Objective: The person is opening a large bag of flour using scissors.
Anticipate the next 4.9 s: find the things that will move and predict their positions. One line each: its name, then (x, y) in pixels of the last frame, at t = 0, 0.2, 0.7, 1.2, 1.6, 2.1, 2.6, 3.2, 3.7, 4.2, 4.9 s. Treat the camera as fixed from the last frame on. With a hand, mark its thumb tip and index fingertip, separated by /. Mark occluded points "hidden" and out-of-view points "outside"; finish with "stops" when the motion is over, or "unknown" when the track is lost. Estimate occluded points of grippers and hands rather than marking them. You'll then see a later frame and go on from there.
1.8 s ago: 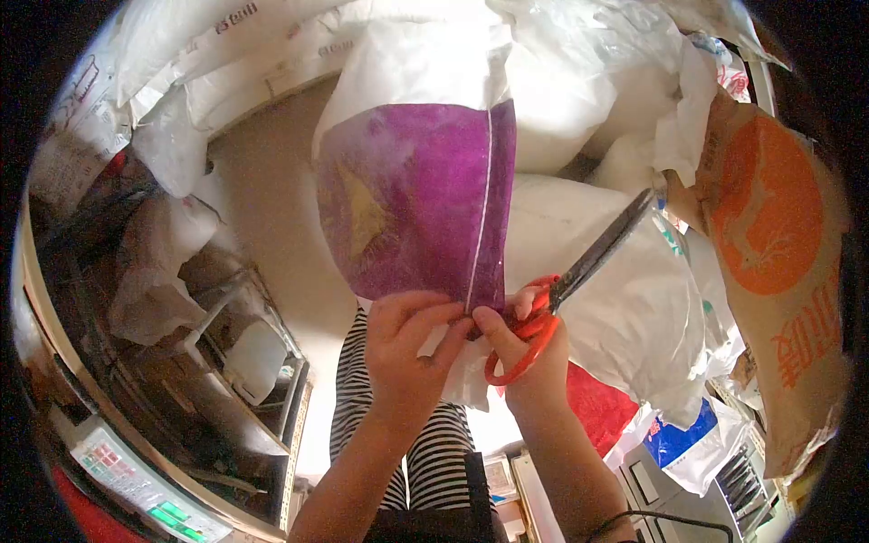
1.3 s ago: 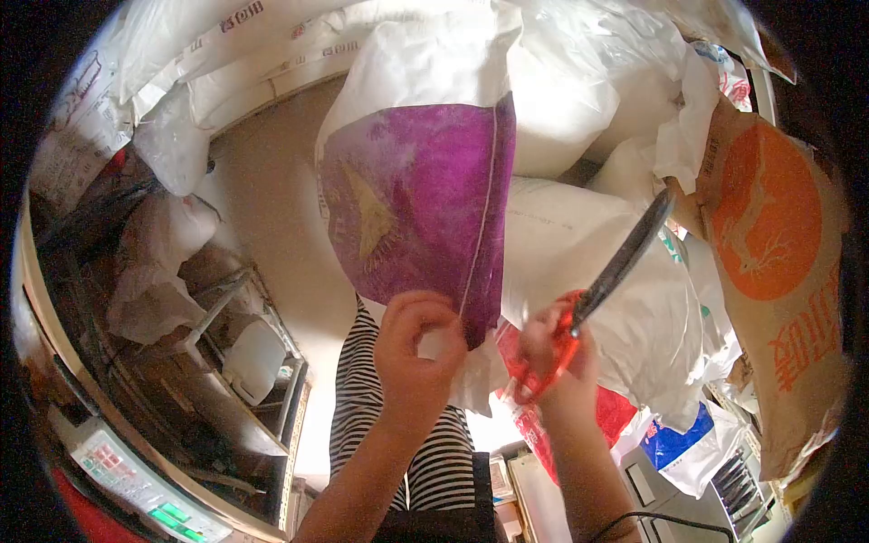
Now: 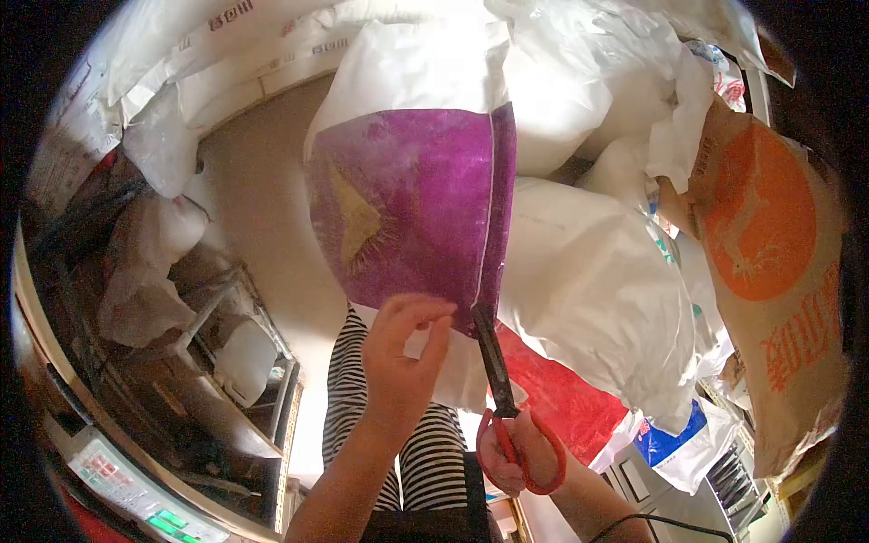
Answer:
red-handled scissors: (505, 407) (501, 412) (521, 419) (493, 403) (499, 409) (480, 410) (485, 411) (489, 406) (507, 408) (502, 420) (483, 404)
left hand: (442, 322)/(444, 310) (452, 323)/(452, 307) (465, 307)/(468, 291) (452, 292)/(452, 286) (453, 297)/(448, 292) (451, 300)/(449, 295) (443, 303)/(442, 299) (444, 308)/(441, 303) (468, 299)/(480, 279) (460, 296)/(463, 284) (456, 292)/(460, 284)
right hand: (514, 409)/(487, 462) (506, 417)/(481, 465) (535, 435)/(490, 461) (485, 432)/(477, 450) (505, 419)/(484, 470) (476, 427)/(462, 468) (476, 439)/(466, 460) (500, 411)/(463, 458) (512, 421)/(478, 458) (498, 444)/(479, 473) (498, 405)/(458, 465)

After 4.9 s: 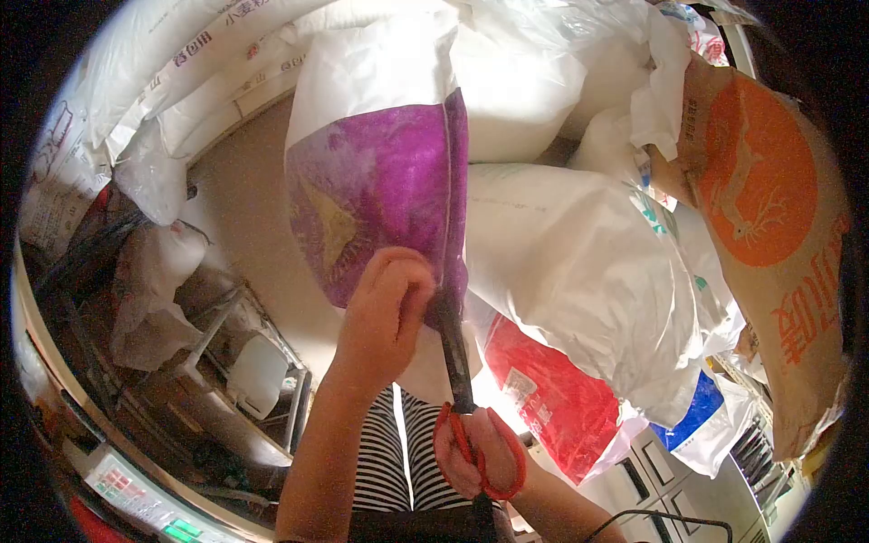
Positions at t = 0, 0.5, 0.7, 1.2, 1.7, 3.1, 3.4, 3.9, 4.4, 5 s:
red-handled scissors: (463, 400) (461, 403) (458, 406) (457, 402) (460, 400) (461, 387) (457, 385) (457, 387) (455, 389) (545, 301)
white and purple flour bag: (379, 186) (377, 183) (377, 182) (374, 183) (376, 182) (377, 179) (375, 178) (375, 184) (374, 180) (363, 176)
left hand: (420, 287)/(422, 279) (417, 289)/(418, 281) (414, 289)/(417, 282) (416, 287)/(417, 285) (414, 288)/(417, 288) (412, 292)/(414, 285) (411, 295)/(412, 290) (404, 294)/(409, 290) (401, 300)/(408, 293) (383, 288)/(390, 289)
right hand: (477, 401)/(443, 463) (466, 414)/(441, 459) (461, 418)/(437, 461) (460, 413)/(436, 452) (469, 409)/(431, 440) (465, 401)/(429, 431) (470, 388)/(424, 431) (470, 401)/(425, 440) (486, 403)/(422, 446) (443, 333)/(481, 313)

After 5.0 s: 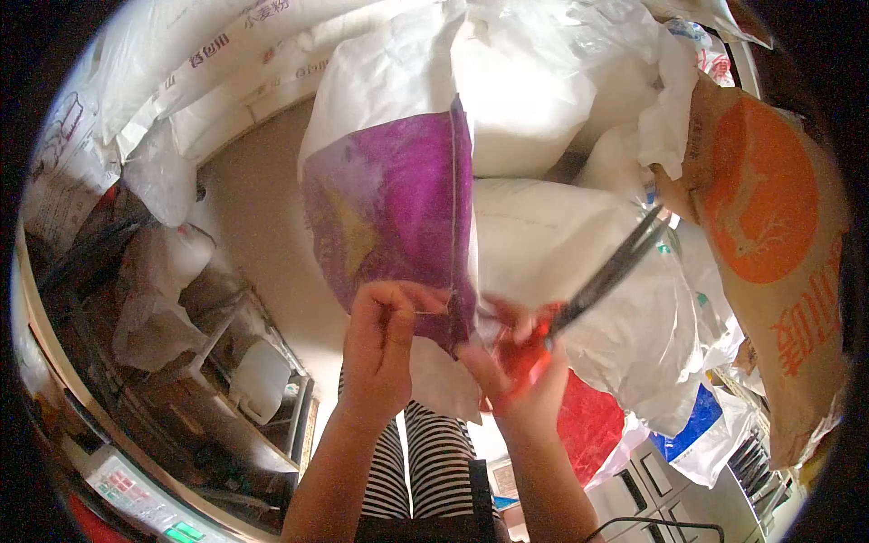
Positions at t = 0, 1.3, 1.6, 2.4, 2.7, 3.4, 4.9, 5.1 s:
red-handled scissors: (559, 319) (546, 264) (574, 285) (510, 400) (506, 394) (522, 383) (549, 268) (557, 331)
left hand: (408, 304)/(414, 305) (430, 299)/(430, 283) (426, 299)/(423, 288) (427, 295)/(428, 290) (427, 297)/(428, 292) (419, 297)/(422, 286) (437, 290)/(430, 279) (432, 288)/(428, 282)
right hand: (463, 348)/(498, 329) (466, 291)/(490, 299) (508, 305)/(518, 332) (522, 409)/(490, 458) (510, 411)/(482, 450) (512, 411)/(494, 428) (464, 293)/(501, 294) (515, 364)/(523, 364)

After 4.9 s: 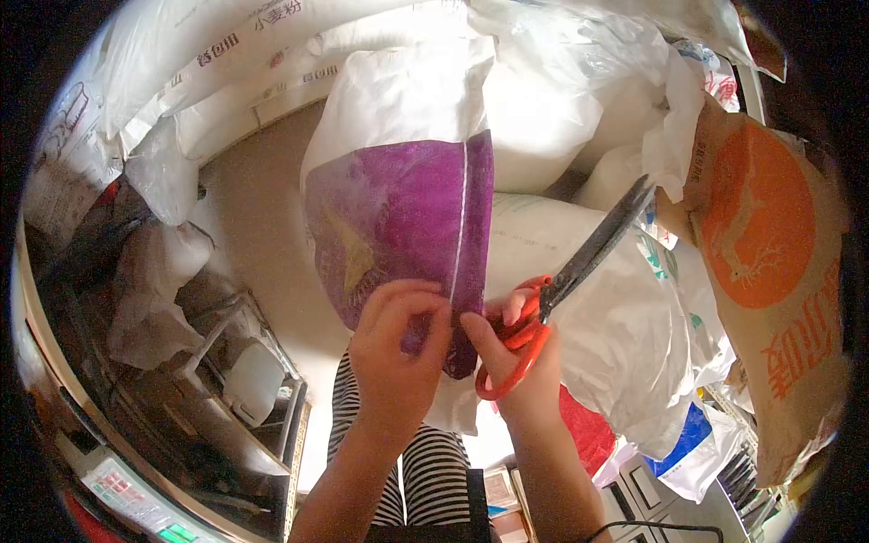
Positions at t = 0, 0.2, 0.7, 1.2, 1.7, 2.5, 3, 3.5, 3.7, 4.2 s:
red-handled scissors: (550, 296) (555, 358) (494, 415) (502, 413) (494, 411) (485, 385) (556, 321) (515, 242) (509, 252) (471, 379)
white and purple flour bag: (399, 214) (396, 213) (395, 218) (395, 219) (392, 221) (399, 225) (390, 216) (381, 201) (375, 202) (365, 189)
left hand: (441, 313)/(435, 302) (435, 310)/(432, 304) (433, 309)/(429, 307) (434, 311)/(431, 312) (430, 307)/(428, 304) (429, 302)/(427, 299) (447, 296)/(439, 259) (444, 324)/(410, 289) (431, 324)/(412, 306) (400, 313)/(395, 297)
right hand: (467, 317)/(503, 320) (513, 388)/(521, 387) (498, 430)/(478, 458) (512, 427)/(488, 465) (505, 416)/(475, 462) (464, 401)/(460, 417) (491, 336)/(519, 346) (445, 262)/(468, 271) (450, 282)/(473, 299) (490, 400)/(473, 436)

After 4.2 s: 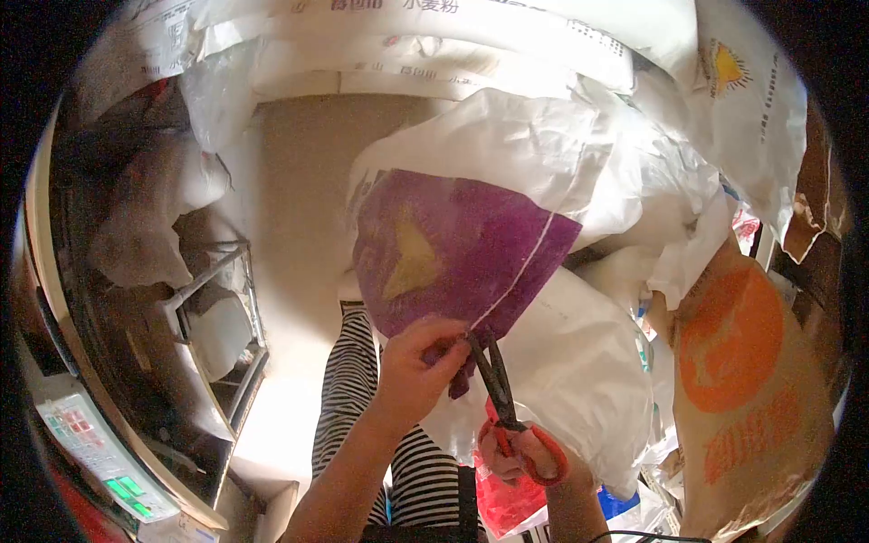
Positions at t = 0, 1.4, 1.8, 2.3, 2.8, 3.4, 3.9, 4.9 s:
red-handled scissors: (506, 414) (508, 411) (503, 394) (505, 426) (507, 412) (511, 416) (511, 399) (512, 385)
white and purple flour bag: (468, 228) (459, 243) (459, 242) (462, 242) (463, 243) (465, 243) (465, 247) (467, 249)
right hand: (526, 434)/(490, 460) (518, 422)/(487, 453) (507, 411)/(475, 438) (517, 441)/(484, 442) (513, 418)/(482, 464) (544, 420)/(488, 469) (502, 415)/(482, 438) (502, 405)/(485, 426)

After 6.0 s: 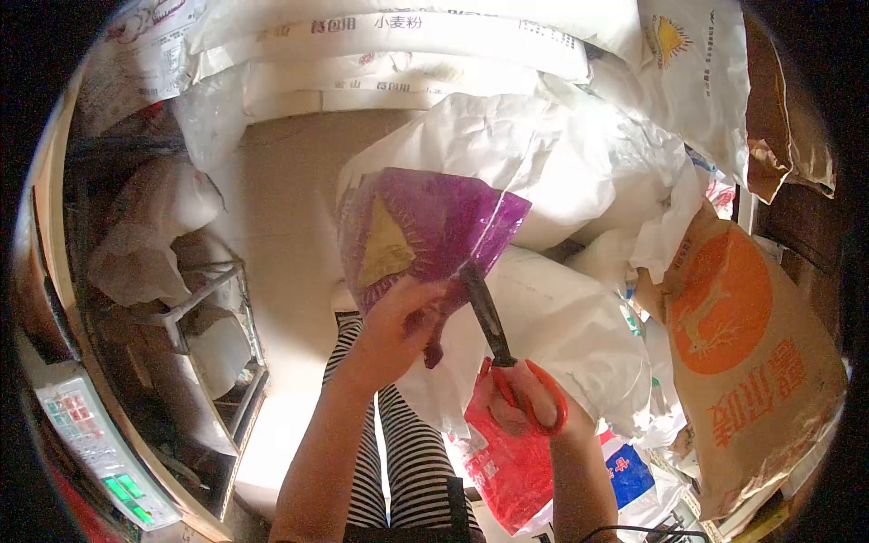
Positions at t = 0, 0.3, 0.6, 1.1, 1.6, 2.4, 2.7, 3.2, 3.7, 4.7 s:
red-handled scissors: (501, 353) (483, 342) (520, 337) (620, 363) (544, 304) (539, 305) (553, 301) (533, 298) (553, 295) (540, 299)
left hand: (432, 313)/(442, 290) (426, 309)/(438, 286) (448, 311)/(439, 278) (443, 279)/(436, 259) (445, 280)/(441, 261) (453, 280)/(449, 259) (453, 279)/(451, 252) stops
right hand: (517, 363)/(489, 407) (488, 352)/(479, 392) (518, 348)/(494, 388) (642, 396)/(586, 404) (556, 316)/(555, 351) (542, 324)/(551, 355) (564, 316)/(561, 353) (535, 316)/(551, 346) (556, 316)/(568, 346) (553, 298)/(549, 359)

